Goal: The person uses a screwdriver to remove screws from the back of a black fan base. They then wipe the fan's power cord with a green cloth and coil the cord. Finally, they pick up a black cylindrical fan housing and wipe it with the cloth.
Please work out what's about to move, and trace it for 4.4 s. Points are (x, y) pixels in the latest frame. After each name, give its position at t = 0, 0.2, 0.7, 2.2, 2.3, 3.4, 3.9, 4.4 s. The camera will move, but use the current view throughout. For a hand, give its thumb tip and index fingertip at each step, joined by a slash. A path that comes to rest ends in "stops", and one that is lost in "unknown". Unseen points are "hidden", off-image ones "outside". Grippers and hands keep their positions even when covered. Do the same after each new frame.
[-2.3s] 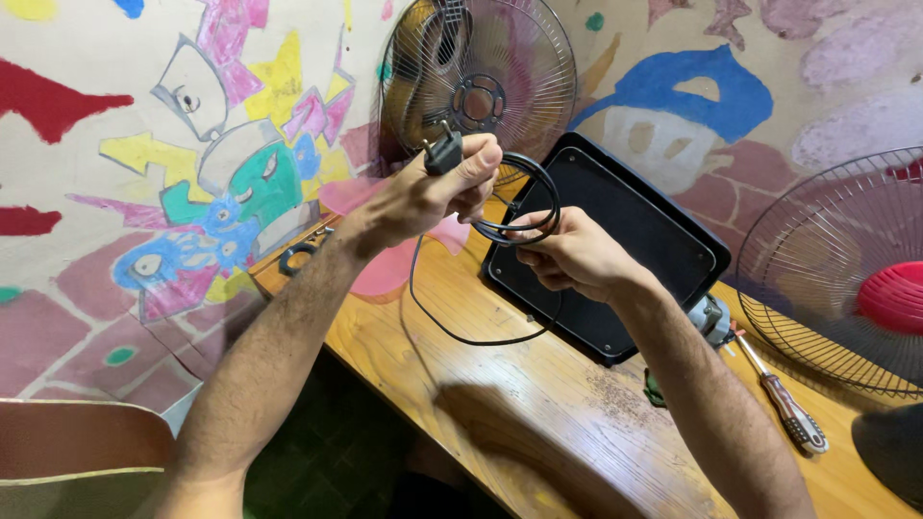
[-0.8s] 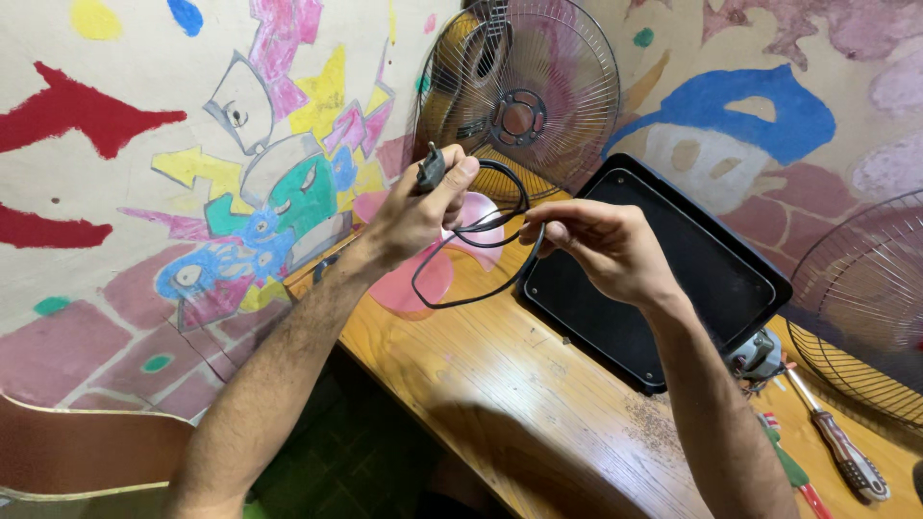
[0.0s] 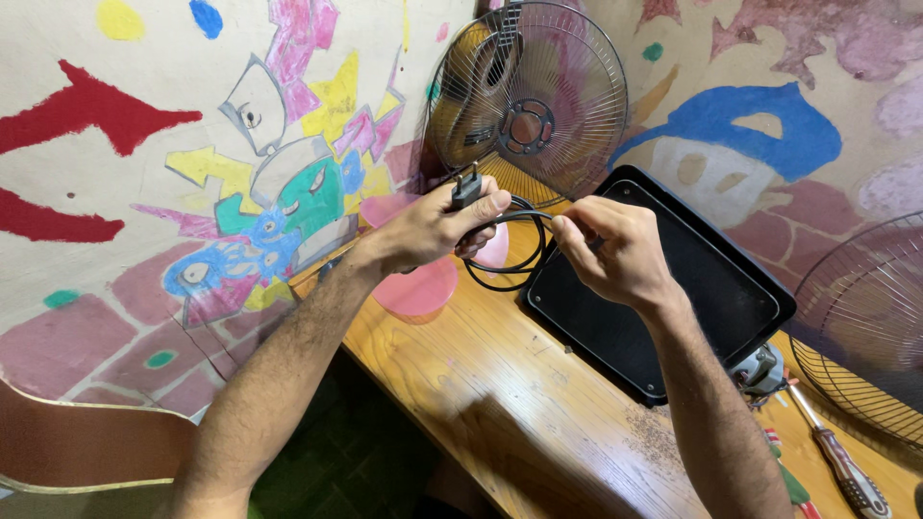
black power cord with plug: (505, 242) (506, 248) (516, 255) (530, 252) (534, 247) (542, 196) (529, 203) (508, 206)
left hand: (504, 199)/(482, 227) (503, 205)/(494, 234) (508, 186)/(494, 235) (546, 213)/(545, 224) (538, 209)/(534, 220) (527, 182)/(527, 183) (515, 189)/(515, 191) (491, 179)/(482, 192)
right hand: (556, 222)/(562, 227) (560, 223)/(571, 234) (561, 222)/(565, 215) (574, 233)/(568, 227) (581, 227)/(570, 221) (480, 277)/(477, 276) (485, 274)/(503, 293) (477, 281)/(497, 284)

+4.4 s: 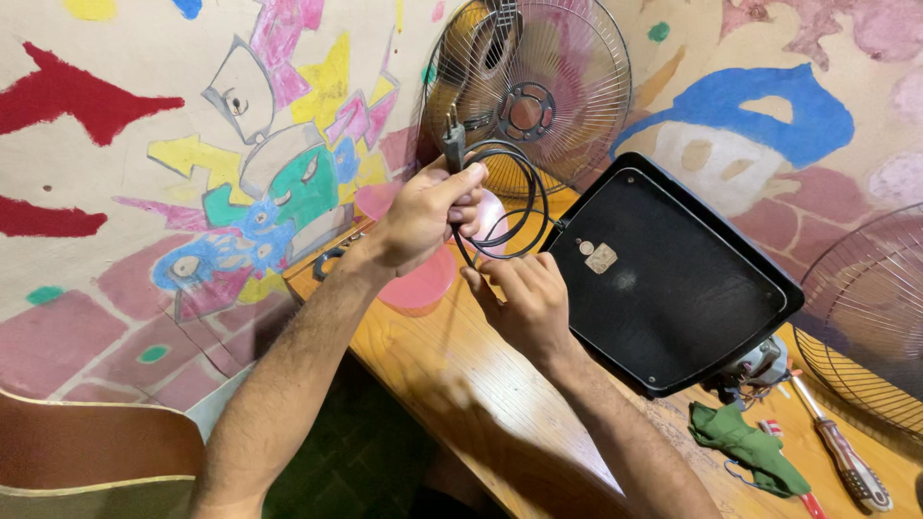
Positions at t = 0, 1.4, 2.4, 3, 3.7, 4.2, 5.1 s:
black power cord with plug: (499, 196) (505, 224) (504, 202) (475, 178) (431, 197) (401, 232) (456, 265)
left hand: (480, 167)/(472, 182) (498, 196)/(511, 217) (474, 159)/(469, 205) (441, 140)/(460, 191) (401, 143)/(383, 195) (390, 186)/(369, 222) (450, 233)/(452, 244)
right hand: (468, 274)/(488, 277) (555, 179)/(549, 208) (548, 198)/(517, 204) (484, 282)/(483, 266) (468, 292)/(458, 277) (456, 266)/(448, 255) (489, 274)/(494, 241)

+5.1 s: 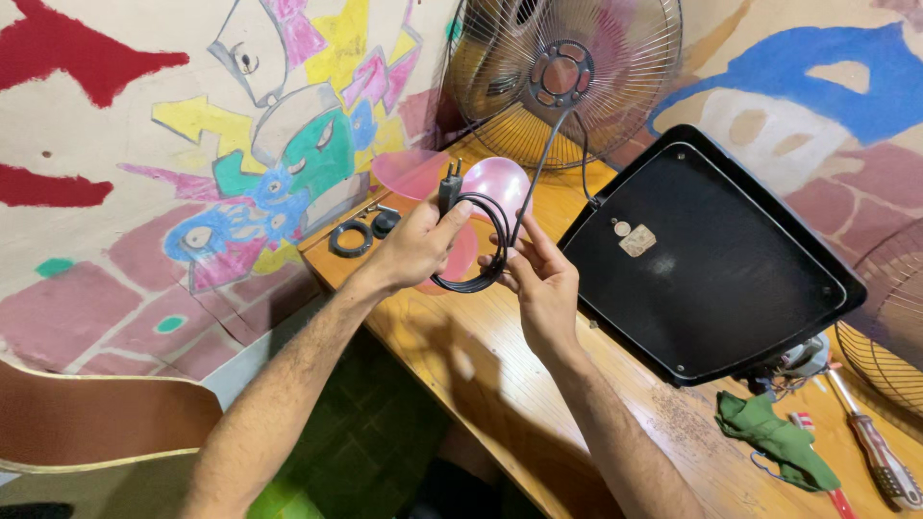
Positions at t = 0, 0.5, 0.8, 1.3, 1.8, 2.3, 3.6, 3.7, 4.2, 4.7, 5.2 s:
black power cord with plug: (473, 241) (523, 249) (543, 252) (577, 255) (594, 263) (605, 252) (513, 119) (517, 118) (539, 133) (541, 141) (519, 149)
left hand: (467, 206)/(469, 218) (523, 232)/(520, 220) (534, 231)/(535, 183) (561, 239)/(576, 200) (586, 243)/(573, 217) (589, 236)/(592, 213) (479, 101)/(474, 91) (485, 98)/(476, 91) (498, 105)/(491, 87) (513, 127)/(509, 101) (510, 120)/(502, 142)
right hand: (509, 251)/(514, 214) (546, 257)/(560, 219) (562, 264)/(577, 228) (591, 276)/(607, 245) (616, 280)/(632, 253) (642, 259)/(656, 233) (522, 182)/(522, 179) (522, 179)/(516, 179) (549, 160)/(539, 140) (545, 145)/(532, 171) (534, 143)/(530, 178)

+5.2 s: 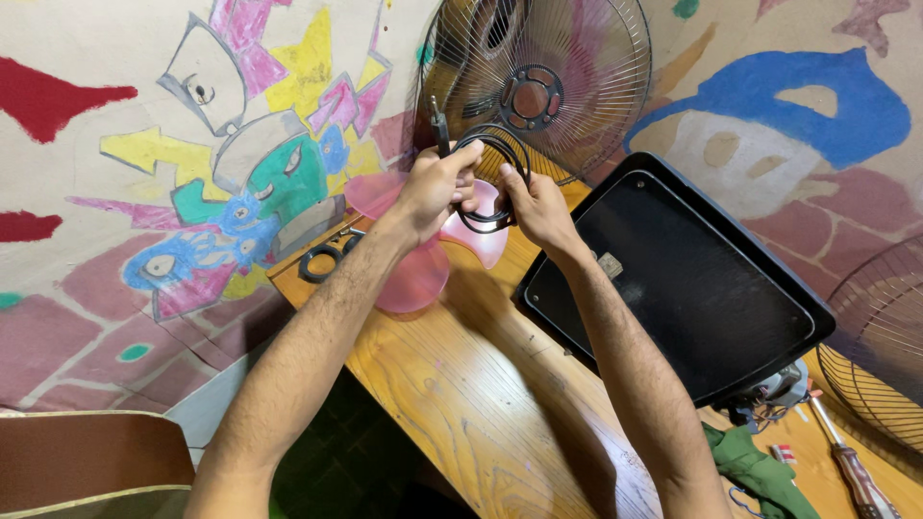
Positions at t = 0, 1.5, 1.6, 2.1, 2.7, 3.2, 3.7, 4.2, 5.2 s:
black power cord with plug: (489, 173) (468, 198) (471, 202) (486, 225) (487, 235) (486, 236) (490, 239) (497, 242) (495, 247)
left hand: (478, 145)/(471, 167) (441, 171)/(433, 194) (448, 174)/(438, 198) (473, 196)/(462, 223) (452, 203)/(474, 222) (450, 225)/(445, 220) (463, 223)/(464, 215) (495, 221)/(483, 248) (492, 240)/(497, 250)
right hand: (505, 167)/(503, 201) (522, 232)/(532, 215) (525, 236)/(535, 226) (518, 231)/(499, 234) (539, 224)/(517, 248) (544, 224)/(521, 252) (544, 227)/(523, 260) stops

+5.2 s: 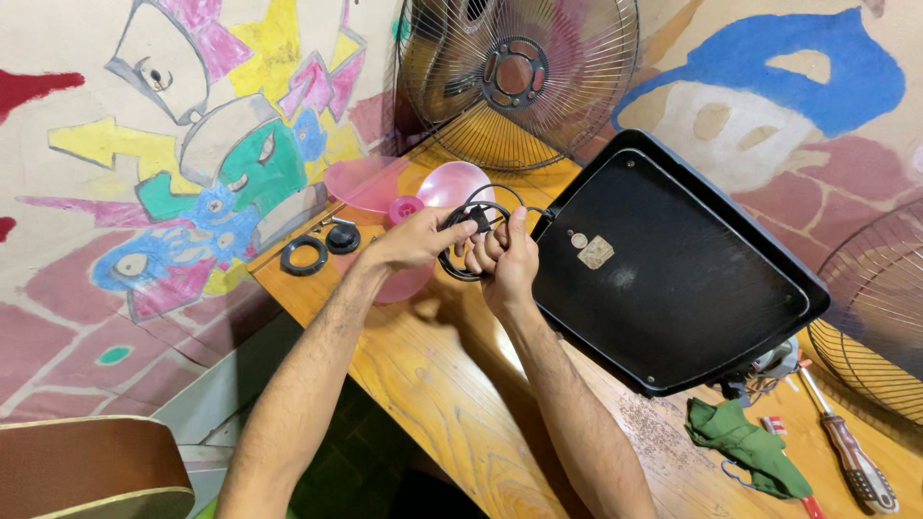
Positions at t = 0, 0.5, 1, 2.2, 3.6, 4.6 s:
black power cord with plug: (476, 235) (467, 243) (464, 217) (462, 228) (470, 232) (514, 218)
left hand: (473, 228)/(479, 238) (459, 266)/(465, 253) (434, 205)/(450, 219) (437, 205)/(444, 230) (458, 216)/(450, 237) (505, 188)/(479, 205)
right hand: (527, 209)/(512, 248) (511, 208)/(510, 245) (514, 210)/(483, 205) (501, 209)/(496, 228) (523, 253)/(536, 242) (681, 263)/(706, 225)

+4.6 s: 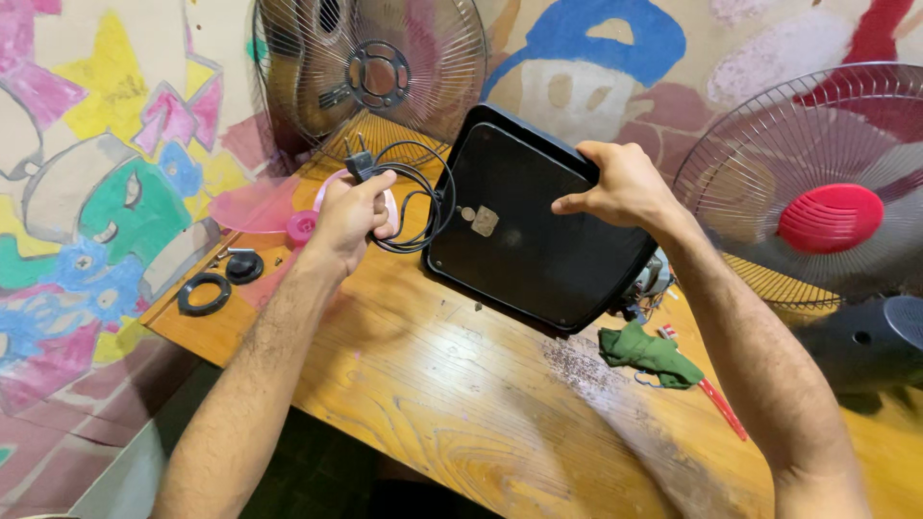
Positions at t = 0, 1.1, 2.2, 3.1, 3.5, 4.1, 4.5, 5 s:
black power cord with plug: (405, 199) (419, 221) (420, 183) (445, 144) (455, 139) (473, 129) (477, 121) (478, 122)
black fan base: (542, 219) (525, 228) (505, 212) (527, 234) (533, 233) (541, 231) stops
metal fan motor: (649, 280) (649, 280) (649, 280) (625, 284) (626, 285) (649, 321) (657, 323) (658, 328)
left hand: (390, 173)/(369, 193) (405, 202)/(400, 208) (461, 179)/(408, 176) (495, 155)/(440, 149) (504, 152)/(449, 145) (517, 146)/(463, 137) (520, 138)/(468, 128) (522, 139)/(468, 129)
right hand: (559, 208)/(573, 172) (537, 246)/(568, 210) (507, 251)/(533, 229) (601, 275)/(633, 237) (605, 277)/(620, 246) (625, 308)/(641, 275) (633, 316)/(643, 284) (623, 310)/(642, 278)

